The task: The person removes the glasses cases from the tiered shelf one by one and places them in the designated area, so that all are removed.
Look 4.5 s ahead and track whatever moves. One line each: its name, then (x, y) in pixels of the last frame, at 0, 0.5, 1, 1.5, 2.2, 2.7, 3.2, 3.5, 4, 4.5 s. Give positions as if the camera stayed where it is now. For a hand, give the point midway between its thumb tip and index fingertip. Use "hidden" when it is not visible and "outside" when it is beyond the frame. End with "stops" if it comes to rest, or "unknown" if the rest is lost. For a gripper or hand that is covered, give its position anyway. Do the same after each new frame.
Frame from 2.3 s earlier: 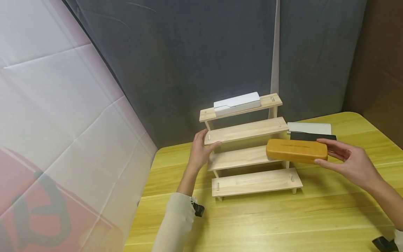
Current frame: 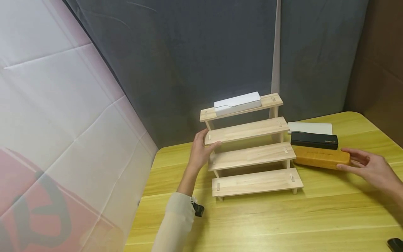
orange glasses case: (322, 157) (322, 157) (321, 154) (321, 153) (321, 152) (321, 150) stops
right hand: (327, 157) (328, 157) (329, 154) (330, 152) (329, 150) (330, 148) stops

